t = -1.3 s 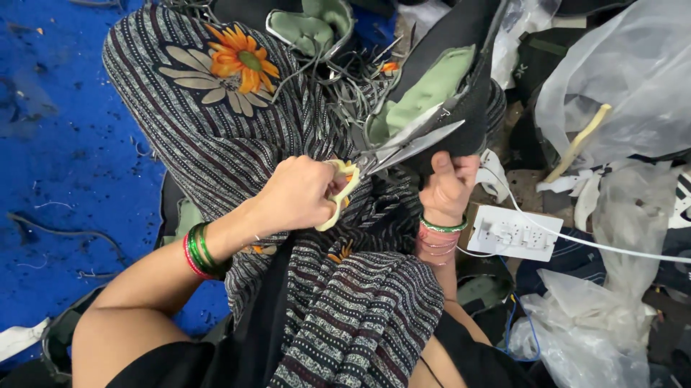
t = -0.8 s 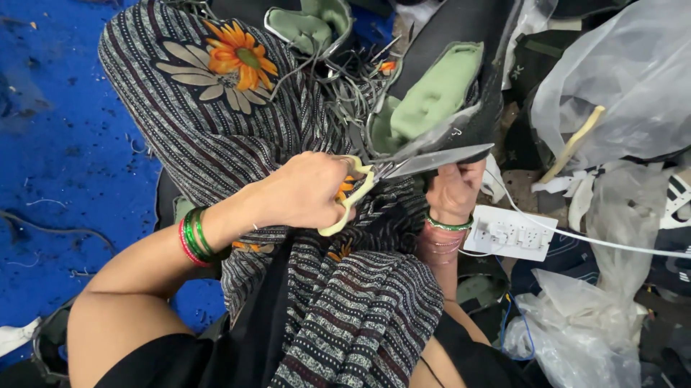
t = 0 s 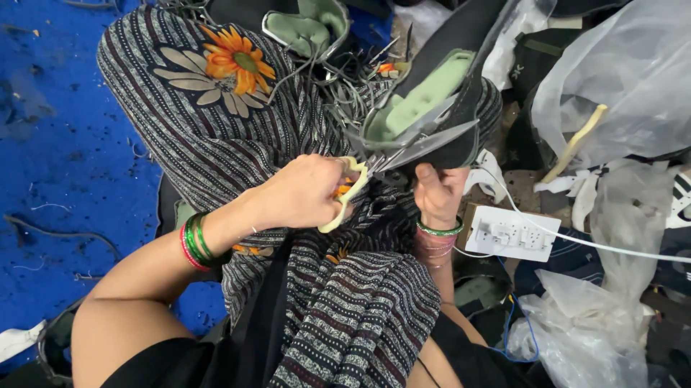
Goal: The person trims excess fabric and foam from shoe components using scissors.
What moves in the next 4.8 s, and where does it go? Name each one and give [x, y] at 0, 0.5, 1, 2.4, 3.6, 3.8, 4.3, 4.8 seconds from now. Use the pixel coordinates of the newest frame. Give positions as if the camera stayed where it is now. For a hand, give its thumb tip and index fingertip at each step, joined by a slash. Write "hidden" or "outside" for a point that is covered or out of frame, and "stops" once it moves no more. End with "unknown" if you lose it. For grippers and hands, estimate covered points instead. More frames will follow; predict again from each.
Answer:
scissors with pale yellow handles: [378, 165] [373, 162] [376, 159] [304, 72] [296, 122] [307, 128] [320, 139] [324, 139]
black shoe upper with green lining: [441, 86] [455, 91] [452, 92] [414, 84] [405, 69] [399, 69] [395, 63] [401, 65]
left hand: [344, 206]/[340, 183] [341, 202]/[341, 184] [331, 197]/[340, 180] [360, 112]/[338, 134] [244, 120]/[246, 87] [258, 127]/[259, 109] [268, 141]/[271, 129] [279, 156]/[274, 126]
right hand: [423, 167]/[440, 133] [416, 161]/[431, 135] [414, 164]/[429, 137] [464, 138]/[468, 109] [490, 126]/[483, 79] [492, 126]/[481, 86] [492, 122]/[479, 79] [492, 131]/[484, 84]

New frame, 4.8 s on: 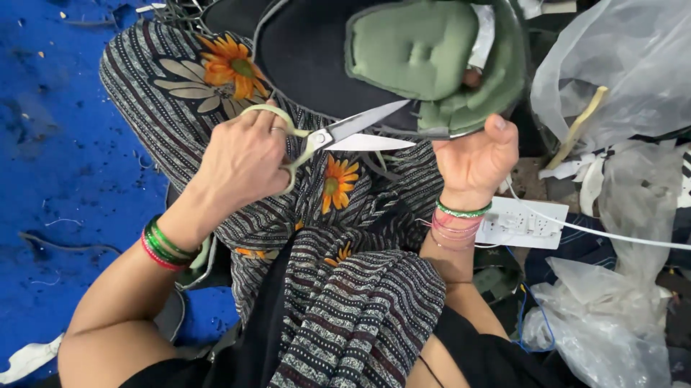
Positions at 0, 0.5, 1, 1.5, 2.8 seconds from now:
scissors with pale yellow handles: [322, 139] [332, 141] [345, 149] [355, 167] [357, 165]
black shoe upper with green lining: [394, 59] [373, 62] [369, 57] [397, 88] [459, 84]
left hand: [278, 159]/[272, 129] [286, 147]/[287, 134] [307, 169]/[304, 159] [337, 205]/[325, 196] [340, 197]/[333, 191]
right hand: [492, 121]/[481, 72] [471, 120]/[468, 71] [463, 108]/[460, 75] [444, 122]/[452, 84] [483, 137]/[505, 106]

